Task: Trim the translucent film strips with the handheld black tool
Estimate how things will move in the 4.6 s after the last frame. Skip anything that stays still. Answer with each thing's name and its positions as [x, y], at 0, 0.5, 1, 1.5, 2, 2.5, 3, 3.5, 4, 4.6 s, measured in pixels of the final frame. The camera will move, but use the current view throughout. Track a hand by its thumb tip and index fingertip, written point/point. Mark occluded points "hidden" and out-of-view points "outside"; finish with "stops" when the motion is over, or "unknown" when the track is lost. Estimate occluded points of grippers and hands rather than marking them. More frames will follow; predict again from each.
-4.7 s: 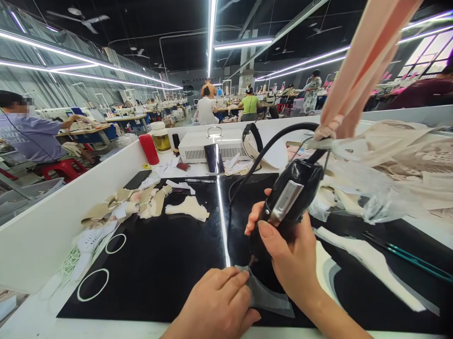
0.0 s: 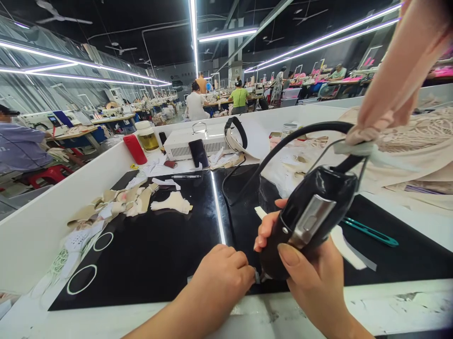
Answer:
black handheld cutting tool: [307, 222] [304, 223] [304, 223] [301, 215] [302, 214] [303, 214] [301, 215] [313, 219] [307, 217] [240, 216]
translucent film strip: [256, 277] [256, 277] [193, 285] [192, 285] [190, 286] [191, 288] [254, 275] [255, 276] [235, 271] [214, 274]
left hand: [253, 274]/[246, 284] [249, 269]/[248, 279] [252, 273]/[250, 289] [251, 272]/[251, 287] [251, 274]/[252, 284] [252, 278]/[254, 280] [253, 278]/[253, 282] [253, 277]/[253, 279] [228, 282]/[232, 268] [199, 293]/[200, 286]
right hand: [278, 238]/[275, 223] [276, 238]/[275, 221] [274, 236]/[275, 217] [272, 226]/[275, 211] [272, 226]/[280, 199] [273, 226]/[280, 199] [270, 227]/[276, 204] [279, 231]/[283, 211] [272, 235]/[279, 218] [205, 238]/[219, 216]

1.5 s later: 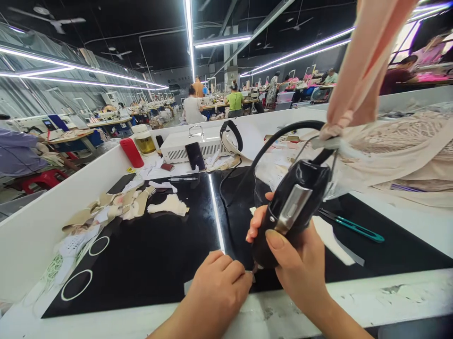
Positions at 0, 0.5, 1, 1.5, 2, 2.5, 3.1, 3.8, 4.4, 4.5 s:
black handheld cutting tool: [290, 213] [291, 212] [291, 212] [290, 213] [300, 217] [294, 214] [232, 215] [210, 224] stops
translucent film strip: [188, 286] [187, 287] [187, 289] [249, 274] [250, 275] [231, 271] [210, 275] [203, 290] [196, 294] [196, 294]
left hand: [246, 272]/[247, 286] [246, 274]/[247, 284] [248, 277]/[249, 280] [249, 277]/[249, 281] [248, 276]/[249, 279] [224, 281]/[228, 268] [196, 295]/[197, 288] [194, 300]/[196, 291] [184, 308]/[190, 298] [185, 310]/[191, 300]
right hand: [263, 225]/[266, 210] [263, 224]/[271, 199] [264, 224]/[271, 199] [262, 226]/[268, 204] [270, 229]/[273, 210] [262, 233]/[269, 217] [199, 237]/[213, 216] [178, 248]/[195, 217] stops

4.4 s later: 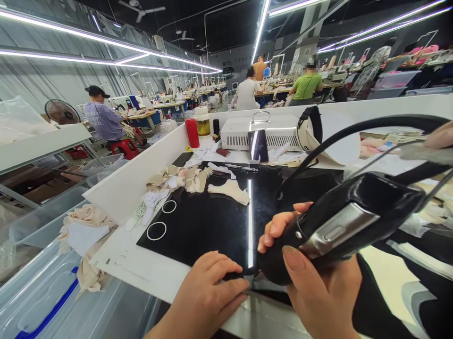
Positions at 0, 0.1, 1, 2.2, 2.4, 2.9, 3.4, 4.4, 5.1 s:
black handheld cutting tool: [335, 230] [337, 228] [332, 234] outside outside [382, 214] [377, 216] [378, 235] [441, 235]
translucent film strip: [258, 283] [258, 284] [253, 285] [288, 275] [292, 276] [291, 275] [289, 275] [279, 280] [286, 267]
left hand: [246, 291]/[251, 284] [246, 293]/[250, 287] [242, 286]/[249, 281] [269, 291]/[290, 261] [274, 293]/[293, 261] [280, 307]/[291, 258] [279, 311]/[292, 257] [281, 313]/[292, 256] [275, 300]/[280, 273]
right hand: [281, 240]/[299, 216] [281, 238]/[298, 213] [276, 244]/[291, 217] [394, 247]/[416, 225] [400, 236]/[416, 215] [320, 213]/[341, 196] [318, 212]/[338, 198] [315, 238]/[326, 215] [354, 235]/[373, 210]

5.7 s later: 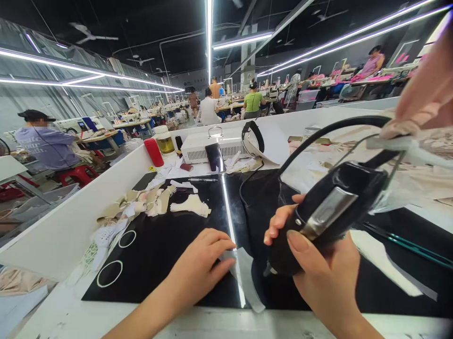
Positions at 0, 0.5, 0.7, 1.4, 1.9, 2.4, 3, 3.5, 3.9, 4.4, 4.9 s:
black handheld cutting tool: [325, 218] [296, 210] [288, 208] [274, 200] [272, 209] [276, 216] [286, 229] [287, 228] [313, 217] [301, 210] [287, 219]
translucent film strip: [244, 271] [242, 276] [238, 272] [234, 266] [234, 270] [233, 271] [234, 271] [235, 267] [242, 264] stops
left hand: [231, 261]/[237, 250] [260, 319]/[257, 261] [253, 310]/[253, 255] [250, 311]/[250, 249] [249, 312]/[253, 252] [249, 307]/[252, 252] [247, 308]/[249, 264] [241, 300]/[245, 256] [228, 278]/[238, 274] [232, 272]/[242, 271] [238, 279]/[249, 271]
right hand: [284, 225]/[295, 203] [263, 217]/[274, 198] [257, 216]/[271, 196] [245, 207]/[258, 193] [245, 216]/[256, 199] [247, 226]/[255, 207] [257, 243]/[260, 229] [257, 240]/[262, 228] [277, 226]/[286, 204] [265, 220]/[277, 199] [252, 233]/[263, 210]

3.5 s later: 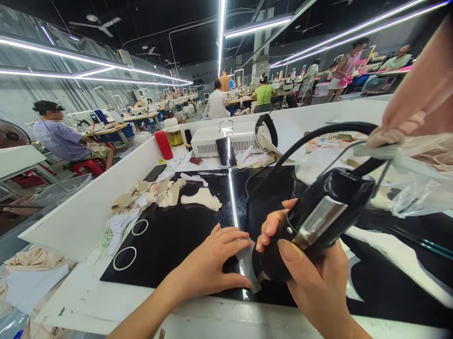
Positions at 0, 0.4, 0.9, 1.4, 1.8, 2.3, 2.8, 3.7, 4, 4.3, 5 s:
black handheld cutting tool: [313, 224] [344, 214] [330, 206] [314, 215] [313, 199] [308, 212] [301, 221] [346, 198] [333, 200] [328, 201] [356, 192]
translucent film strip: [246, 261] [253, 258] [255, 261] [255, 260] [255, 254] [253, 257] [248, 267] [259, 257] stops
left hand: [252, 293]/[257, 251] [239, 271]/[249, 268] [242, 266]/[253, 265] [249, 273]/[261, 266] [248, 280]/[261, 267] [249, 294]/[263, 269] [249, 296]/[260, 272] [266, 286]/[273, 255] [265, 285]/[273, 253] [265, 286]/[273, 253] [277, 274]/[283, 244]
right hand: [279, 235]/[283, 223] [299, 222]/[309, 200] [287, 215]/[299, 194] [272, 227]/[284, 205] [275, 209]/[290, 197] [270, 219]/[284, 199] [267, 231]/[278, 208] [301, 203]/[315, 188] [292, 207]/[307, 195] [287, 204]/[305, 192] [308, 197]/[321, 189]

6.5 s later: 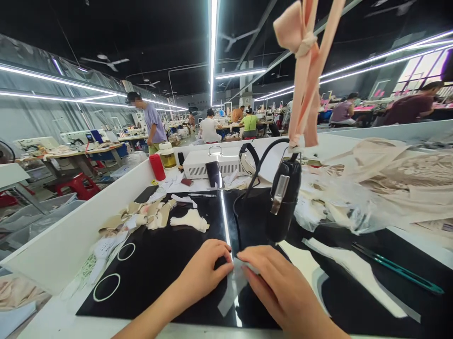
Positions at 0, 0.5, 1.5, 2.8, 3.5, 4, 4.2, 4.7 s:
translucent film strip: [234, 281] [196, 243] [195, 222] stops
translucent film strip: hidden hidden hidden [302, 268] [351, 256] [290, 326] [273, 328] [240, 305]
left hand: [232, 268]/[232, 268] [200, 236]/[198, 236] [197, 216]/[195, 211] [290, 298]/[297, 287] [298, 305]/[296, 294] [274, 267]/[280, 293] [274, 292]/[263, 293] [239, 282]/[230, 283]
right hand: [252, 269]/[239, 261] [209, 236]/[210, 245] [204, 225]/[207, 226] [312, 277]/[307, 293] [339, 231]/[329, 230] outside/[293, 315] [295, 303]/[276, 286] [264, 302]/[259, 288]

